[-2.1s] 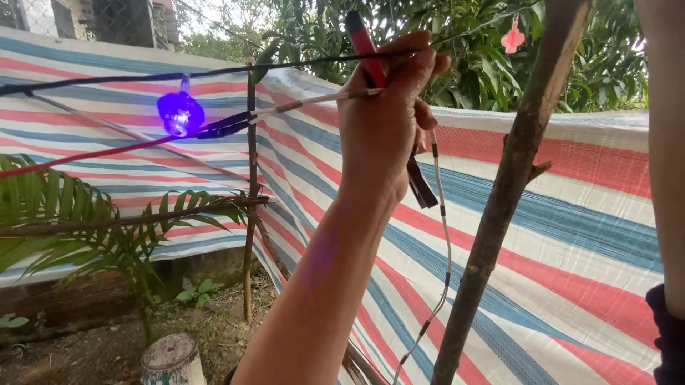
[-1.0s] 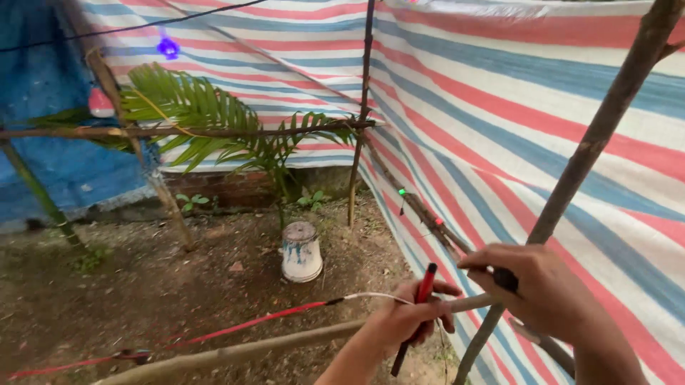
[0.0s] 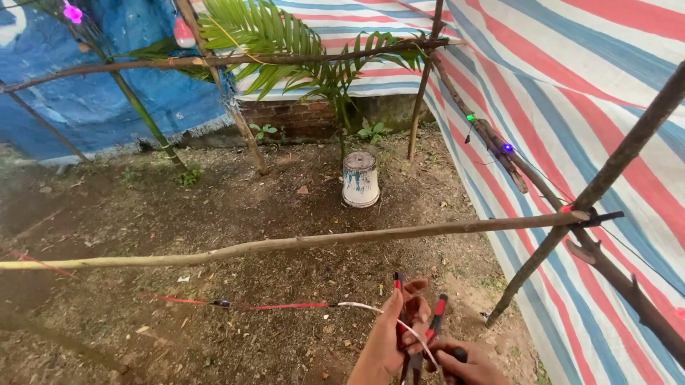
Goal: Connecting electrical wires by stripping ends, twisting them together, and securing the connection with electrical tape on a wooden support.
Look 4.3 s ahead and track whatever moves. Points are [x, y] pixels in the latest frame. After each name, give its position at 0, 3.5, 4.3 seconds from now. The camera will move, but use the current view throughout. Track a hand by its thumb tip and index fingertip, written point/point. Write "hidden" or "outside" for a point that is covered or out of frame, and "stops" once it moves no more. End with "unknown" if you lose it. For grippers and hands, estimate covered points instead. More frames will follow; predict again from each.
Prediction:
red and black pliers: [417, 340] [322, 251] [349, 242]
red and white wire with red connector: [334, 305] [268, 332] [209, 327]
black-handled screwdriver: [459, 356] [345, 268] [366, 269]
left hand: [406, 291]/[430, 288] [296, 334]/[304, 338] [251, 328]/[258, 322]
right hand: [436, 350]/[422, 348] [331, 279]/[327, 276] [355, 264]/[360, 259]

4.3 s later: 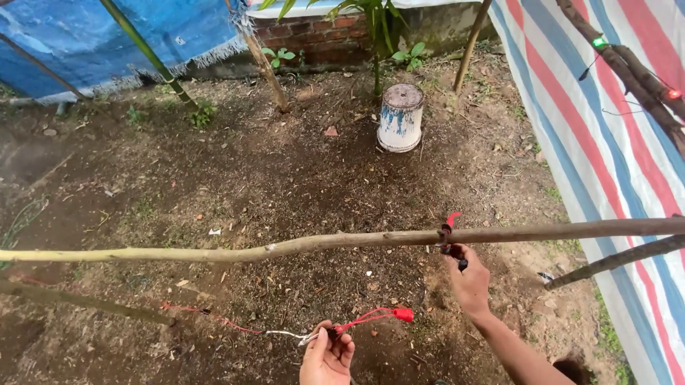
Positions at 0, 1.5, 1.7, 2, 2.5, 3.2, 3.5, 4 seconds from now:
red and white wire with red connector: [273, 333] [289, 330] [293, 328] [291, 328] [284, 347] [292, 336] [295, 346] outside
black-handled screwdriver: [461, 263] [450, 333] [448, 336] [429, 354] [422, 364] [446, 359] [457, 361] outside
left hand: [321, 332]/[329, 324] [381, 352]/[397, 350] unknown
right hand: [446, 256]/[450, 248] [423, 324]/[420, 321] [414, 333]/[416, 334] [400, 354]/[411, 352] [395, 362]/[397, 368] [422, 345]/[419, 350] [444, 332]/[429, 327] [423, 370]/[420, 374]

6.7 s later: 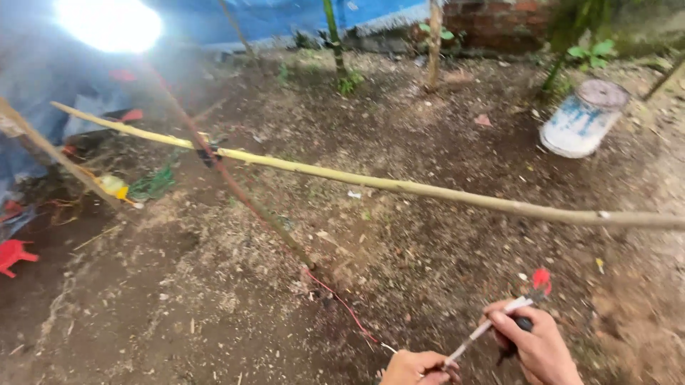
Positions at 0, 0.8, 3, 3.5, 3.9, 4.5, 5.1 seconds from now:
red and white wire with red connector: [401, 353] [400, 358] [436, 357] [457, 362] [445, 359] [513, 321] [661, 310]
black-handled screwdriver: [515, 336] [506, 355] outside [490, 376] [485, 359] [536, 347] [658, 346]
left hand: [453, 376]/[460, 370] outside [441, 364]/[449, 368] [460, 374]/[470, 377] [445, 375]/[458, 370] [445, 360]/[454, 363] [427, 359]/[443, 357]
right hand: [493, 313]/[486, 314] [474, 336]/[471, 336] outside [463, 355]/[470, 366] [462, 362]/[451, 359] [524, 312]/[514, 313] [682, 304]/[682, 311]

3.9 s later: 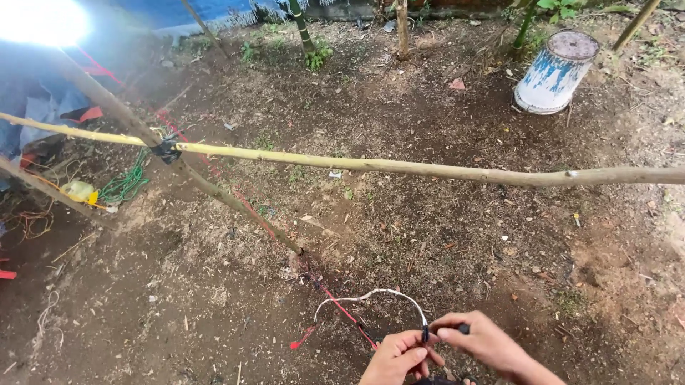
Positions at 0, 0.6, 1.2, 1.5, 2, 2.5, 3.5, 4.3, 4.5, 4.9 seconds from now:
red and white wire with red connector: [425, 334] [486, 290] [625, 266] [630, 263] [456, 321] [439, 338] [442, 332] [445, 343] stops
black-handled screwdriver: [462, 329] [509, 314] [623, 300] [628, 296] [514, 339] [480, 335] [493, 336] [486, 347] [489, 347] [476, 350]
left hand: [426, 349]/[437, 343] [424, 335]/[433, 337] [406, 336]/[421, 333] [407, 349]/[418, 348] [420, 342]/[422, 345] [429, 351]/[434, 357] [266, 314]/[274, 314] [435, 342]/[439, 334] [443, 347]/[444, 350] [438, 341]/[440, 349]
right hand: [441, 335]/[431, 333] [496, 281]/[487, 282] [645, 257]/[645, 263] [663, 248]/[654, 259] [503, 299]/[491, 289] [451, 333]/[446, 337] [468, 345]/[466, 347] [455, 355]/[464, 363] [456, 358]/[464, 363] [453, 352]/[468, 358]

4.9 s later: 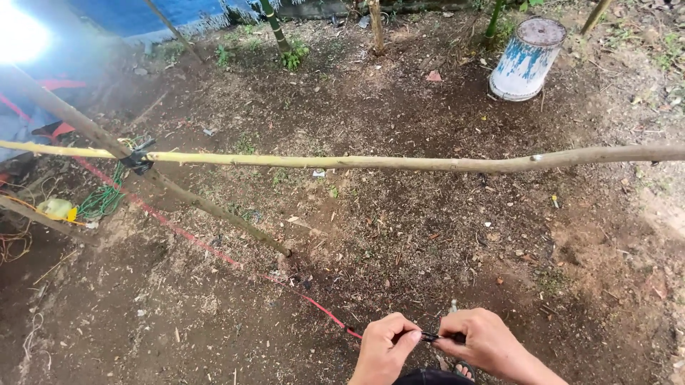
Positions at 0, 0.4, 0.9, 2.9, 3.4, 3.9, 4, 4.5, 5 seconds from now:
red and white wire with red connector: [427, 337] [425, 335] [432, 335] [194, 262] [192, 286] [190, 296] [235, 291] [399, 317] [405, 327]
black-handled screwdriver: [457, 338] [462, 332] [465, 344] [523, 276] [521, 301] [509, 308] [505, 307] [482, 331] [461, 332]
right hand: [435, 342]/[449, 347] [432, 337]/[437, 340] [438, 334]/[441, 337] [508, 272]/[509, 271] [521, 268]/[512, 272] [511, 264]/[506, 270] [505, 265]/[498, 272] [455, 303]/[450, 303] [432, 322]/[422, 318]

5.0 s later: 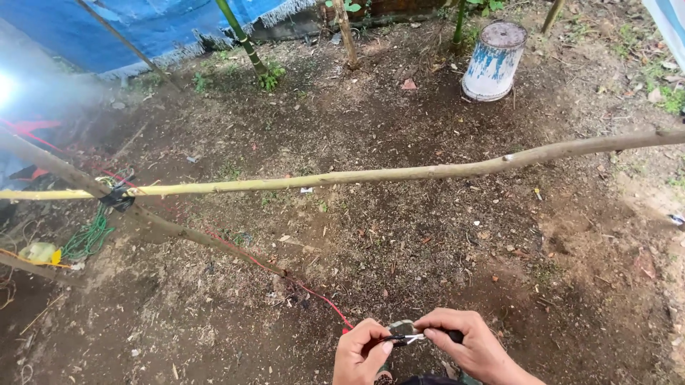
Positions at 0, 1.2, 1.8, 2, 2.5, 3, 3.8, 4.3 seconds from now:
red and white wire with red connector: [398, 339] [392, 353] [390, 344] [388, 341] [405, 343] [408, 345] [409, 316] [474, 279]
black-handled screwdriver: [454, 337] [437, 346] [440, 340] [446, 341] [465, 338] [461, 331] [443, 334] [498, 287]
left hand: [389, 342]/[392, 344] [382, 345]/[388, 360] [379, 340]/[386, 346] [374, 335]/[382, 340] [393, 344]/[395, 340] [403, 352]/[409, 352] [412, 312]/[409, 310] [481, 276]/[472, 282]
right hand: [424, 331]/[415, 328] [409, 352]/[406, 352] [411, 346]/[407, 347] [417, 345]/[413, 348] [437, 339]/[434, 344] [432, 332]/[432, 320] [421, 323]/[422, 324] [480, 284]/[477, 284]

